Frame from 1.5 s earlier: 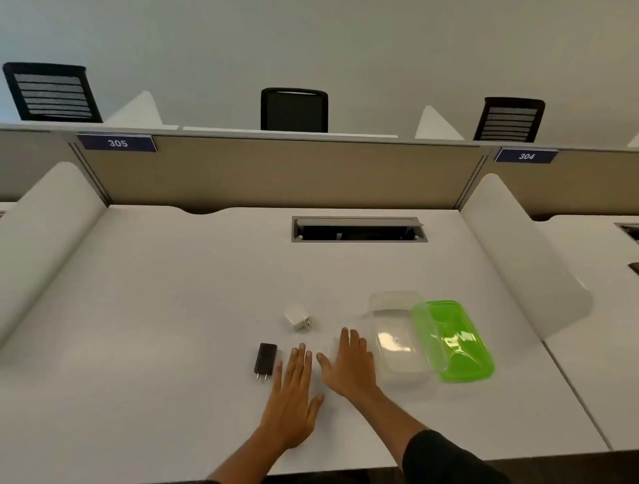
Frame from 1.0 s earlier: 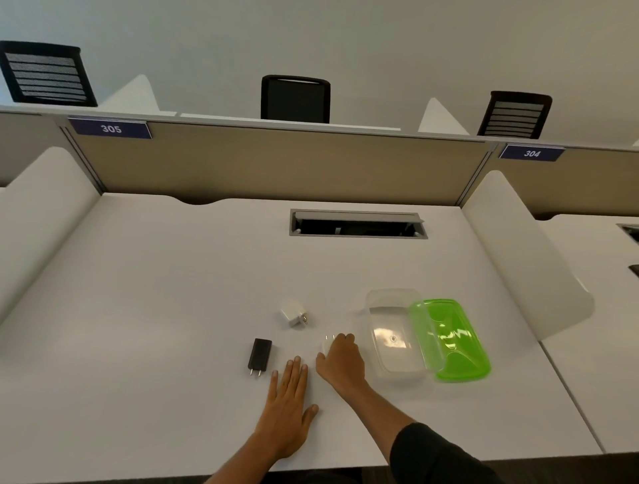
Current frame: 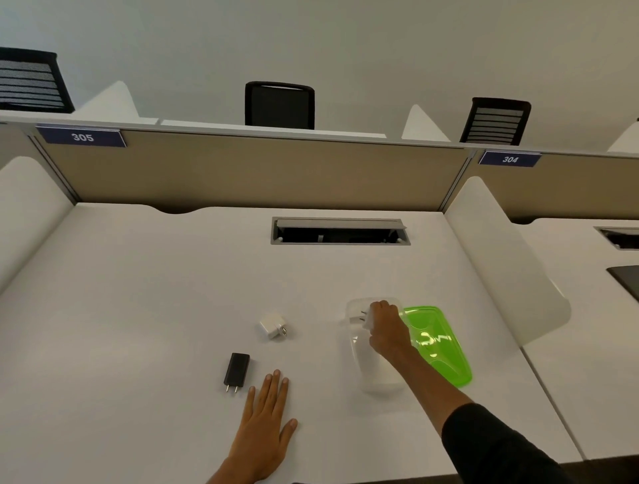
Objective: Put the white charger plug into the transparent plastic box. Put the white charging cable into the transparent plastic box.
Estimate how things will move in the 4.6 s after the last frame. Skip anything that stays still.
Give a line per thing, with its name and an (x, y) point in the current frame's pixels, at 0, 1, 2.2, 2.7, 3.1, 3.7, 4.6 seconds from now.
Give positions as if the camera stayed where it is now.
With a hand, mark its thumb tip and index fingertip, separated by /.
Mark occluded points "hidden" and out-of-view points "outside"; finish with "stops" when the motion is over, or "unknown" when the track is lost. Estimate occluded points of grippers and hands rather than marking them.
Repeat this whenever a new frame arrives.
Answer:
square white charger plug: (273, 324) (273, 324) (268, 328) (302, 298) (381, 312) (380, 345) hidden
right hand: (381, 333)/(376, 316) (370, 329)/(361, 312) (270, 342)/(270, 318) (292, 312)/(304, 291) (369, 326)/(382, 307) (383, 356)/(388, 337) (329, 317)/(338, 295)

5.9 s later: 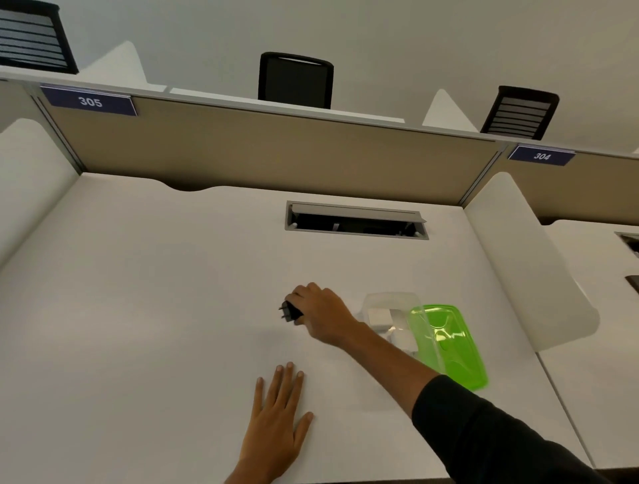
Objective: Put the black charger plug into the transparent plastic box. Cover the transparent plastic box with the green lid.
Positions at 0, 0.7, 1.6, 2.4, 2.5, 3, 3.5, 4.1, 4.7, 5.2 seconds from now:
black charger plug: (292, 309) (387, 346) (388, 367) (343, 340) stops
transparent plastic box: (400, 336) (400, 336) (400, 336) (400, 336) (400, 336) (407, 337) (378, 331) (326, 328) (327, 329) (327, 336)
left hand: (310, 413)/(298, 373) (307, 414)/(296, 374) (307, 413)/(297, 373) (333, 363)/(321, 338) (345, 347)/(333, 325) (375, 324)/(361, 304) (353, 337)/(326, 302) (301, 349)/(274, 333) (283, 344)/(270, 338) (271, 339)/(269, 334)
right hand: (298, 318)/(291, 300) (387, 359)/(388, 340) (393, 368)/(402, 370) (412, 352)/(417, 340) (417, 357)/(426, 344) (417, 370)/(435, 367) (411, 354)/(415, 338) (368, 313)/(363, 300) (373, 301)/(370, 294) (429, 381)/(429, 362)

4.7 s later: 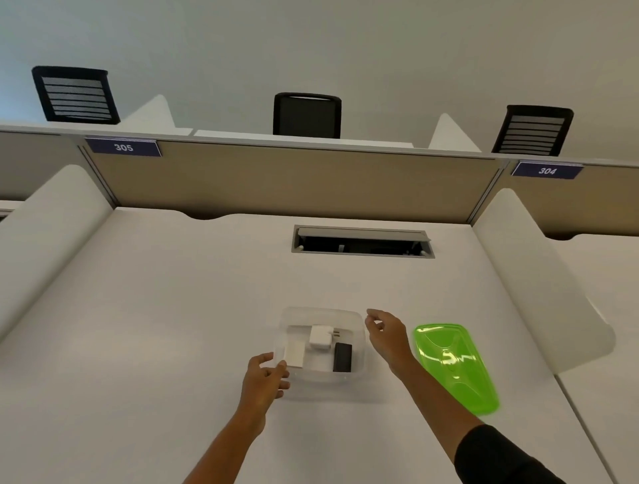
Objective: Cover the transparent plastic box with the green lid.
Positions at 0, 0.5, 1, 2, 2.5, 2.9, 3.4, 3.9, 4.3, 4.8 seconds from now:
green plastic lid: (455, 366) (455, 366) (455, 368) (369, 291) (325, 322) (324, 334) (322, 338) stops
left hand: (283, 362)/(272, 356) (271, 357)/(271, 352) (274, 358)/(272, 353) (295, 321)/(290, 307) (284, 337)/(280, 324) (286, 343)/(284, 333) (285, 347)/(276, 330) (285, 337)/(280, 327) (286, 309)/(290, 312) (285, 310)/(290, 320)
right hand: (371, 319)/(370, 313) (432, 404)/(432, 384) (449, 415)/(450, 412) (422, 275)/(417, 274) (361, 313)/(369, 305) (356, 326)/(364, 321) (353, 330)/(362, 325) (351, 330)/(361, 325) (362, 320)/(351, 328) (360, 316)/(365, 315)

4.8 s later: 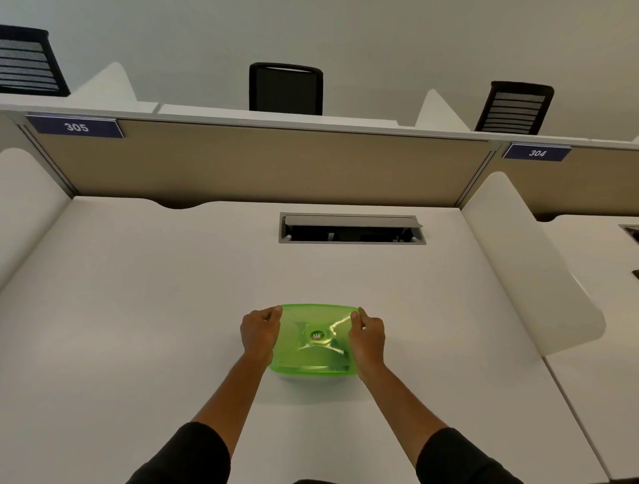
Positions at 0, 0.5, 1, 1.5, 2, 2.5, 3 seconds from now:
transparent plastic box: (316, 353) (316, 353) (316, 355) (316, 356) (315, 355) (313, 337) (306, 270)
green plastic lid: (316, 338) (317, 339) (316, 339) (316, 339) (316, 338) (314, 323) (306, 264)
left hand: (277, 309)/(284, 320) (278, 338)/(270, 340) (280, 360)/(270, 360) (279, 359)/(269, 360) (278, 359)/(270, 359) (277, 345)/(269, 344) (272, 283)/(266, 281)
right hand: (357, 312)/(361, 309) (353, 340)/(359, 343) (352, 364)/(362, 362) (351, 363)/(362, 362) (351, 358)/(362, 360) (348, 344)/(359, 344) (338, 283)/(345, 279)

